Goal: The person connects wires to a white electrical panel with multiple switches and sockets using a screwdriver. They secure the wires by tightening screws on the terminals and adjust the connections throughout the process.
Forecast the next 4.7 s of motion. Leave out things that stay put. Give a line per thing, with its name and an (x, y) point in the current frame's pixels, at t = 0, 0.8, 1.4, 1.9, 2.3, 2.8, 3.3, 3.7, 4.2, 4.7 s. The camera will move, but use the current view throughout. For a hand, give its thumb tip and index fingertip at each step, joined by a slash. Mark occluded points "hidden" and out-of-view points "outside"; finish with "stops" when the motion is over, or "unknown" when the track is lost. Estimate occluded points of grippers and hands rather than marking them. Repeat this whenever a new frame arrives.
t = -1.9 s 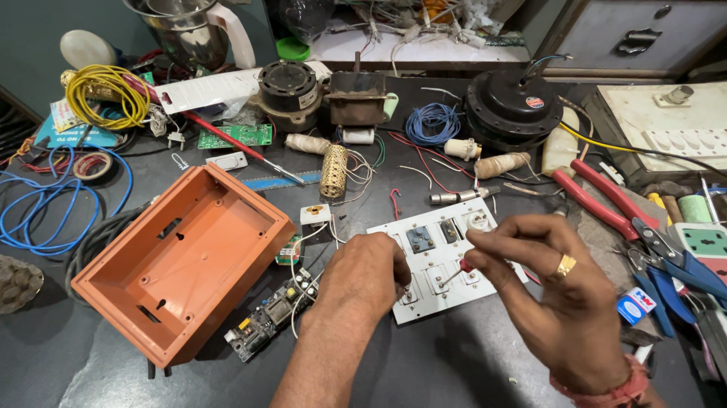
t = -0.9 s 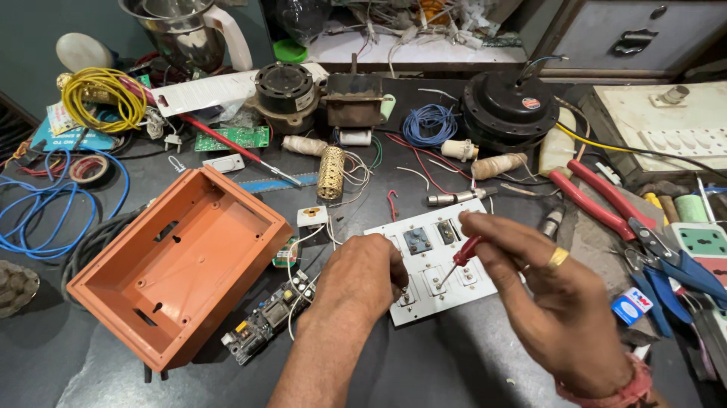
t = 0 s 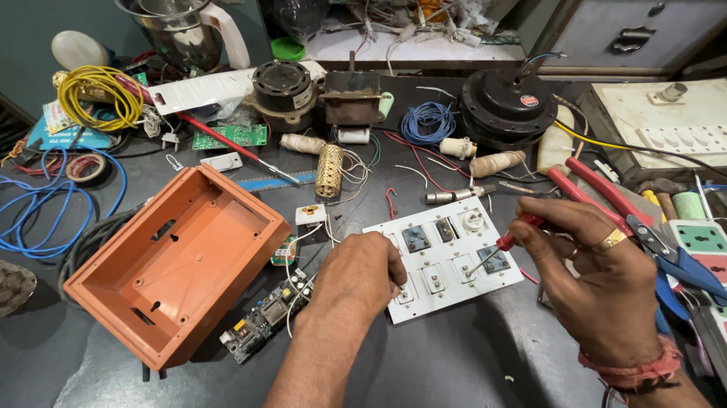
small red-handled screwdriver: (501, 246) (491, 249) (490, 248) (523, 239) (543, 251) (569, 267) (598, 285) stops
thin bare copper wire: hidden hidden hidden hidden hidden (340, 211) (376, 244) (397, 268) (402, 274) (410, 286)
left hand: (389, 293)/(399, 280) (386, 290)/(398, 282) (387, 290)/(399, 283) (389, 290)/(399, 281) (325, 219)/(322, 206) (333, 240)/(327, 203) (349, 250)/(352, 235) (355, 279)/(357, 261) (352, 288)/(360, 268) (378, 305)/(378, 267)
right hand: (518, 237)/(527, 204) (520, 243)/(509, 210) (515, 244)/(512, 216) (564, 214)/(565, 193) (607, 214)/(610, 202) (562, 232)/(580, 209) (481, 260)/(480, 222) (447, 295)/(436, 275) (449, 286)/(449, 257) (441, 296)/(433, 286)

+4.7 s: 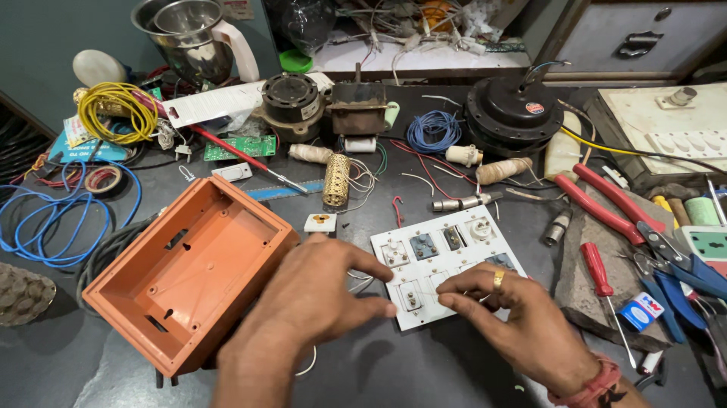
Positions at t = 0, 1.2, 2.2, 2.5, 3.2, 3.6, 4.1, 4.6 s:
thin bare copper wire: (418, 294) (400, 302) (401, 300) (403, 300) (404, 303) (405, 303) (416, 304) (413, 309)
left hand: (387, 313)/(386, 275) (374, 310)/(379, 301) (375, 309)/(383, 298) (376, 307)/(383, 299) (380, 314)/(383, 305) (383, 311)/(382, 306) (395, 312)/(394, 302) (402, 318)/(389, 302)
right hand: (450, 304)/(441, 293) (468, 283)/(470, 271) (468, 282)/(469, 270) (467, 284)/(468, 271) (467, 287)/(468, 274) (464, 289)/(465, 276) (446, 313)/(439, 292) (430, 307)/(428, 296)

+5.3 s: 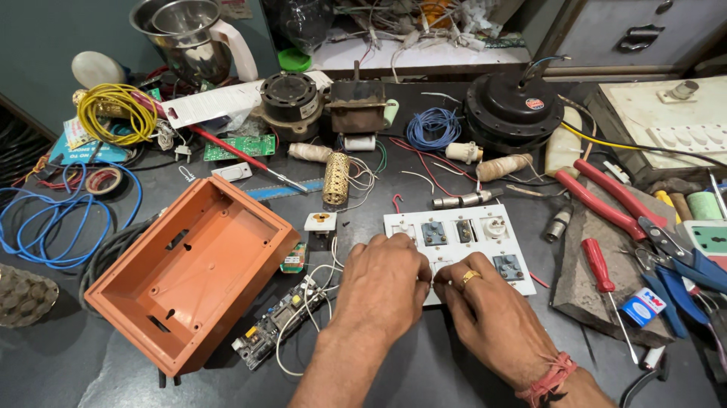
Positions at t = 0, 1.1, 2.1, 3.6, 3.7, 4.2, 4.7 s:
thin bare copper wire: (432, 283) (411, 285) (414, 284) (449, 286) stops
left hand: (420, 287)/(420, 281) (367, 288)/(365, 271) (381, 283)/(386, 276) (422, 289)/(421, 284) (423, 289)/(423, 284) (434, 284)/(431, 275) (433, 286)/(429, 271)
right hand: (443, 294)/(440, 280) (457, 283)/(458, 265) (444, 300)/(437, 274) (484, 278)/(493, 246) (483, 278)/(492, 246) (470, 287)/(465, 267) (463, 289)/(464, 271)

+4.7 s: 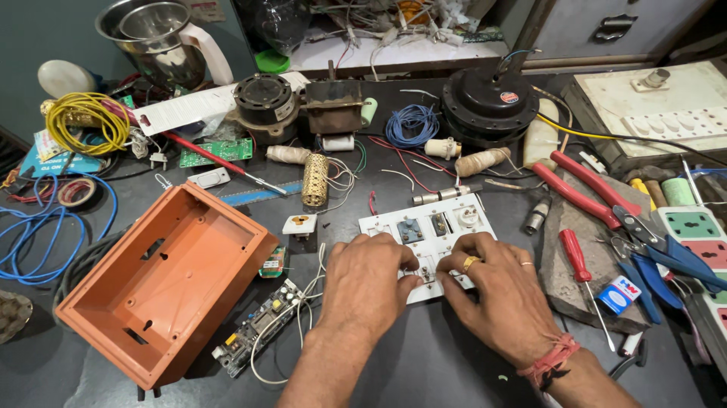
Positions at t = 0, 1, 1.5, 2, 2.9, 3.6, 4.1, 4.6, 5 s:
thin bare copper wire: (429, 281) (456, 277) (458, 277) (456, 277) (453, 278) (431, 279) (415, 280) stops
left hand: (415, 283)/(411, 269) (437, 278)/(436, 274) (442, 283)/(439, 277) (443, 285)/(441, 284) (434, 288)/(427, 277) (438, 284)/(434, 280) (374, 254)/(369, 244) (363, 289)/(362, 280) (364, 287)/(365, 281)
right hand: (444, 285)/(444, 268) (486, 258)/(486, 244) (481, 267)/(479, 247) (479, 268)/(476, 250) (478, 272)/(472, 252) (468, 280)/(467, 260) (463, 289)/(461, 272) stops

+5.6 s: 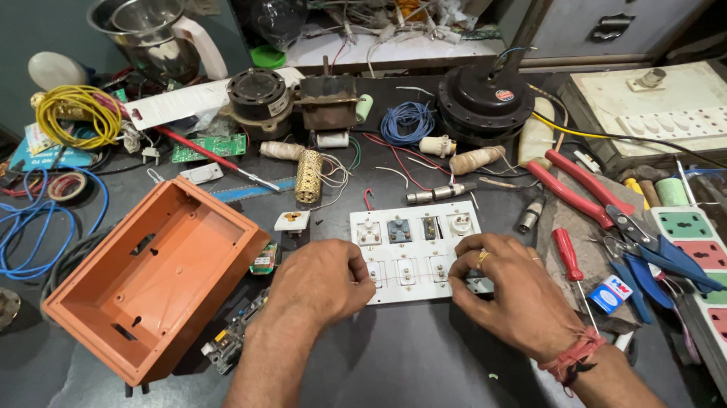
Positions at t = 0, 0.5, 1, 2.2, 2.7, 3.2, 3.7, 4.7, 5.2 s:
small red-handled screwdriver: (576, 279) (576, 279) (576, 279) (519, 216) (483, 273) (481, 279) (475, 285) (476, 278) (510, 209)
right hand: (453, 288)/(455, 273) (441, 293)/(448, 281) (431, 285)/(436, 274) (512, 227)/(506, 205) (444, 271)/(446, 254) (447, 277)/(448, 263) (447, 289)/(449, 270) (443, 283)/(452, 268) (518, 209)/(504, 198)

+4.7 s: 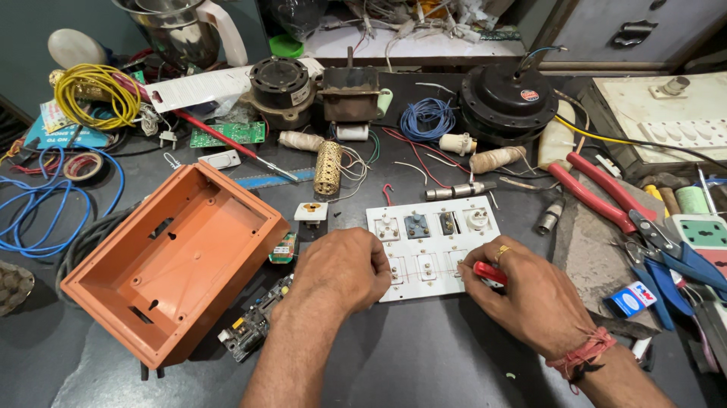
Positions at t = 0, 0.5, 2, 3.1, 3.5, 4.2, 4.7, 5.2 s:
small red-handled screwdriver: (495, 275) (536, 206) (416, 254) (401, 252) (395, 265) (396, 271) (397, 276) (404, 279)
right hand: (461, 279)/(469, 264) (543, 207)/(527, 195) (423, 247)/(443, 217) (391, 259)/(386, 212) (395, 262)/(385, 219) (392, 286)/(382, 247) (406, 279)/(394, 240) (404, 282)/(395, 240)

